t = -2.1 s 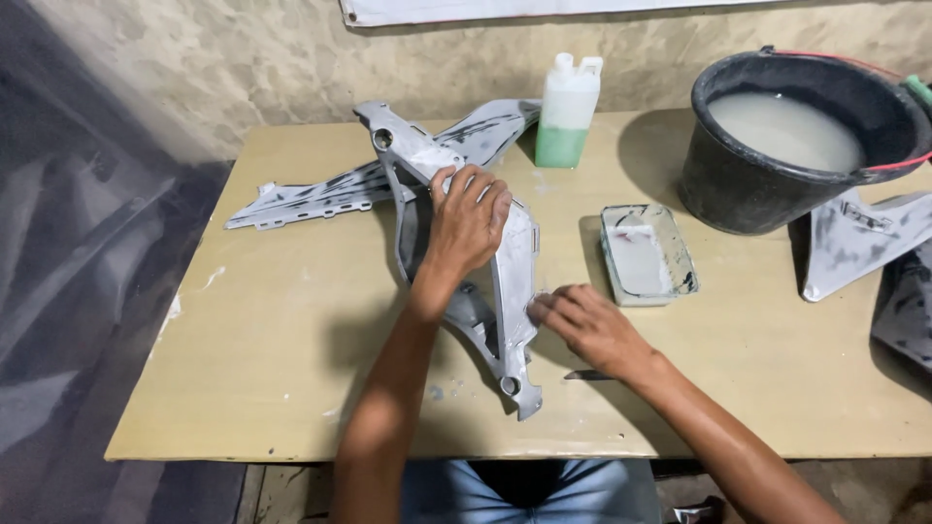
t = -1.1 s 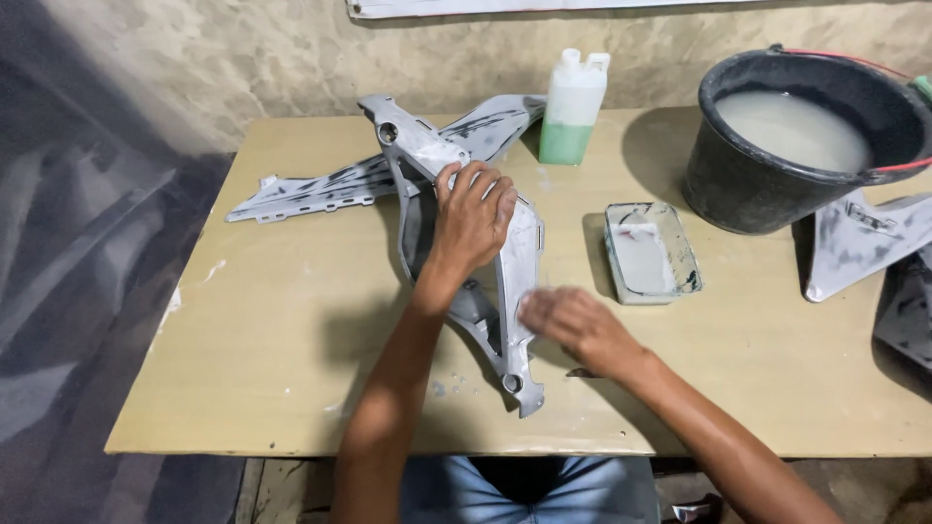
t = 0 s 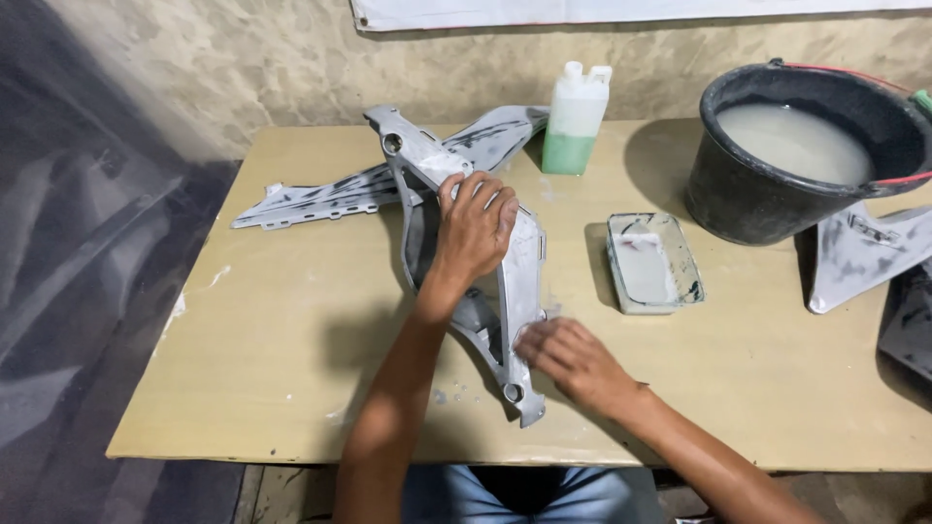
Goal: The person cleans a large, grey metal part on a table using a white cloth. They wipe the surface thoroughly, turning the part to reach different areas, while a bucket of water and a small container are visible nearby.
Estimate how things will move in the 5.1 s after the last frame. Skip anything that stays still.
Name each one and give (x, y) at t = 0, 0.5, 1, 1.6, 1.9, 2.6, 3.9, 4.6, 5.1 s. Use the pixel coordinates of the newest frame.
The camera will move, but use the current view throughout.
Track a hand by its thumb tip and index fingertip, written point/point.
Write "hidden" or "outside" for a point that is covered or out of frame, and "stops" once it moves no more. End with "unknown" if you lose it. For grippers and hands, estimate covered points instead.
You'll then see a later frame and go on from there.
small wiping cloth or sanding pad: (521, 339) (524, 337) (526, 336) (533, 320) (535, 315) (535, 313) (525, 271) hidden hidden
right hand: (538, 352)/(515, 345) (568, 333)/(527, 326) (551, 350)/(519, 338) (549, 330)/(525, 322) (556, 327)/(528, 317) (551, 327)/(529, 317) (503, 330)/(519, 272) (497, 353)/(513, 288) (497, 326)/(521, 264)

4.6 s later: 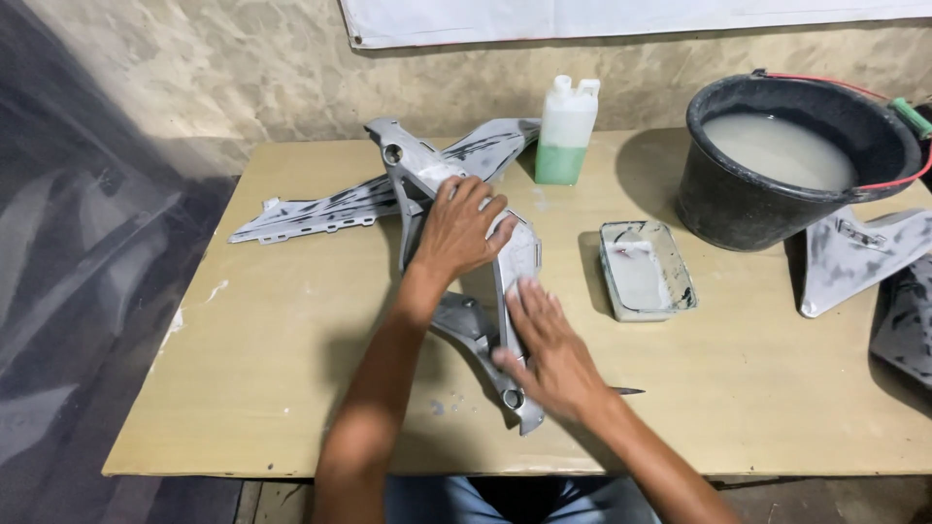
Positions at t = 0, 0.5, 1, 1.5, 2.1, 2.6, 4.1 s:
large grey angular frame part: (517, 262) (517, 256) (518, 248) (518, 262) (521, 252) (511, 262) (536, 253)
left hand: (512, 217)/(501, 201) (507, 208)/(499, 201) (503, 207)/(500, 203) (508, 204)/(501, 201) (512, 202)/(504, 201) (506, 202)/(492, 200) (505, 172)/(480, 165)
right hand: (491, 357)/(506, 293) (490, 330)/(513, 269) (489, 319)/(508, 259) (491, 349)/(506, 282) (507, 331)/(512, 265) (510, 359)/(505, 300) (522, 356)/(524, 288)

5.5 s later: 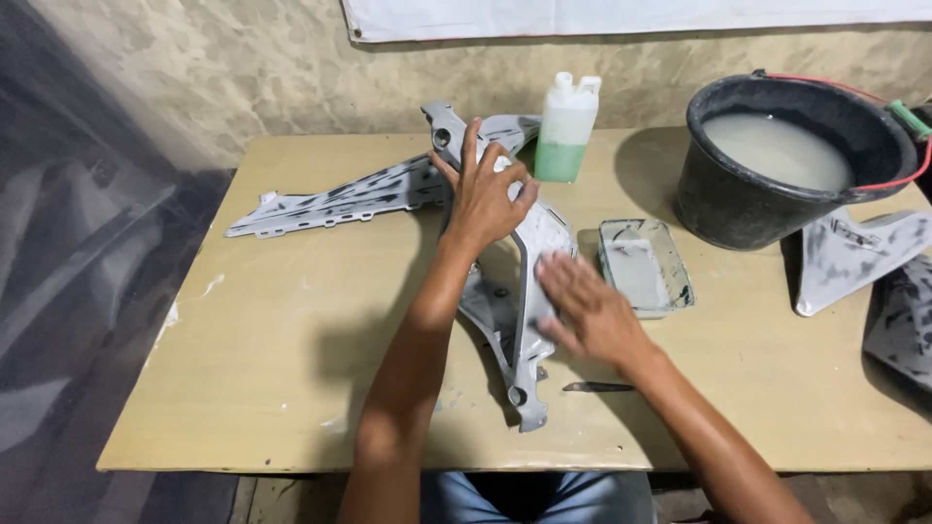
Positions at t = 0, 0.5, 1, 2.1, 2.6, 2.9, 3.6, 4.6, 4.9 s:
small wiping cloth or sanding pad: hidden hidden (544, 279) hidden (543, 312) (544, 241) hidden hidden hidden
right hand: (535, 320)/(534, 267) (537, 332)/(538, 276) (534, 339)/(535, 283) (530, 353)/(534, 298) (524, 375)/(538, 314) (524, 292)/(534, 241) (519, 315)/(534, 260) (525, 302)/(545, 252) (514, 347)/(532, 290)

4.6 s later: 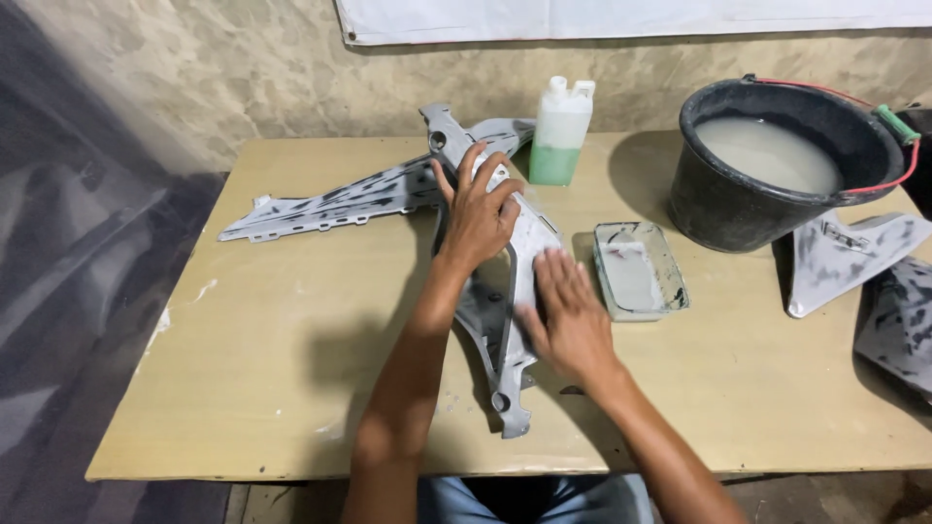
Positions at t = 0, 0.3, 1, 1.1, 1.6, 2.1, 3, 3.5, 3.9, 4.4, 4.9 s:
small wiping cloth or sanding pad: hidden hidden (533, 283) (527, 283) (527, 260) (516, 274) (496, 300) (520, 261) hidden hidden hidden
left hand: (507, 200)/(519, 195) (509, 200)/(521, 195) (522, 314)/(501, 245) (548, 376)/(497, 302) (525, 363)/(497, 308) (517, 364)/(480, 311) (512, 349)/(474, 306) (517, 349)/(487, 303) (516, 349)/(483, 303) stops
right hand: (518, 307)/(537, 257) (508, 352)/(525, 294) (561, 344)/(527, 291) (559, 341)/(523, 290) (562, 293)/(522, 266) (554, 311)/(503, 300) (541, 323)/(494, 312) (560, 292)/(513, 269) (548, 300)/(506, 284) (542, 317)/(509, 312) (552, 299)/(540, 279)

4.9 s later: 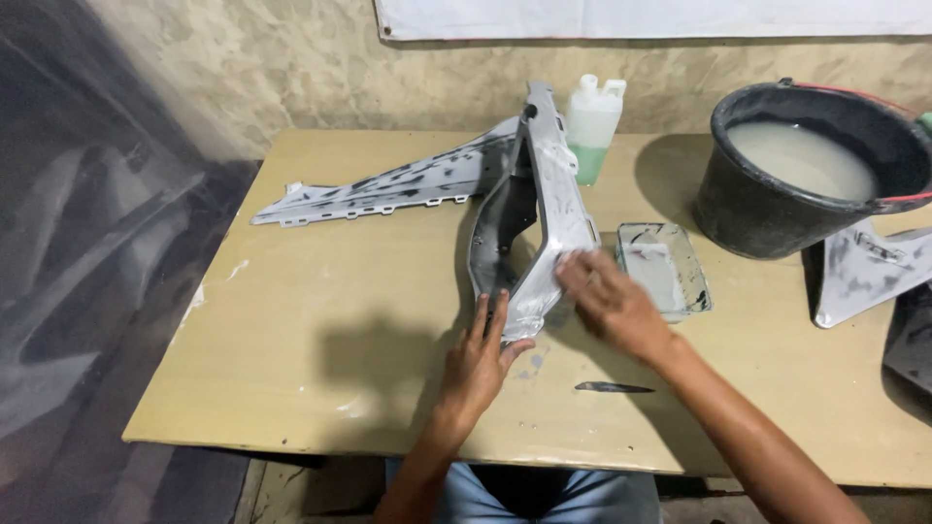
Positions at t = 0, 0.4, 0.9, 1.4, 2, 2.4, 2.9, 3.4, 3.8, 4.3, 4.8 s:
small wiping cloth or sanding pad: hidden hidden hidden hidden hidden hidden (656, 258) (644, 281) (628, 234) (594, 246) (557, 258)
left hand: (532, 343)/(506, 294) (520, 346)/(504, 293) (518, 343)/(493, 287) (513, 343)/(497, 293) (515, 342)/(496, 292) (515, 341)/(496, 290) (515, 340)/(494, 289) (513, 339)/(493, 289) (515, 341)/(497, 292) stops
right hand: (575, 292)/(564, 270) (538, 341)/(537, 290) (547, 310)/(548, 264) (520, 336)/(525, 282) (554, 318)/(534, 292) (563, 303)/(545, 284) (659, 266)/(654, 262) (639, 285)/(638, 275) (634, 253)/(619, 228) (538, 337)/(513, 310) (566, 278)/(552, 254)

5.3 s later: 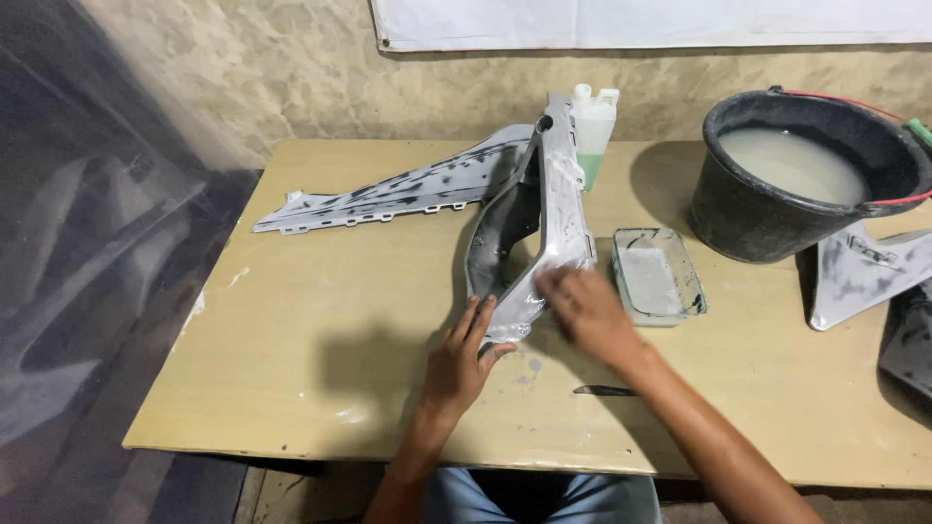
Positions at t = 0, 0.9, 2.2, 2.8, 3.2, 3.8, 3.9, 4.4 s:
small wiping cloth or sanding pad: (543, 283) (524, 318) (521, 320) (560, 284) (530, 311) (568, 279) hidden hidden
right hand: (548, 290)/(533, 275) (536, 334)/(519, 322) (539, 338)/(518, 324) (571, 302)/(557, 289) (552, 323)/(531, 309) (586, 292)/(565, 267) (570, 312)/(546, 298) (561, 331)/(539, 312)

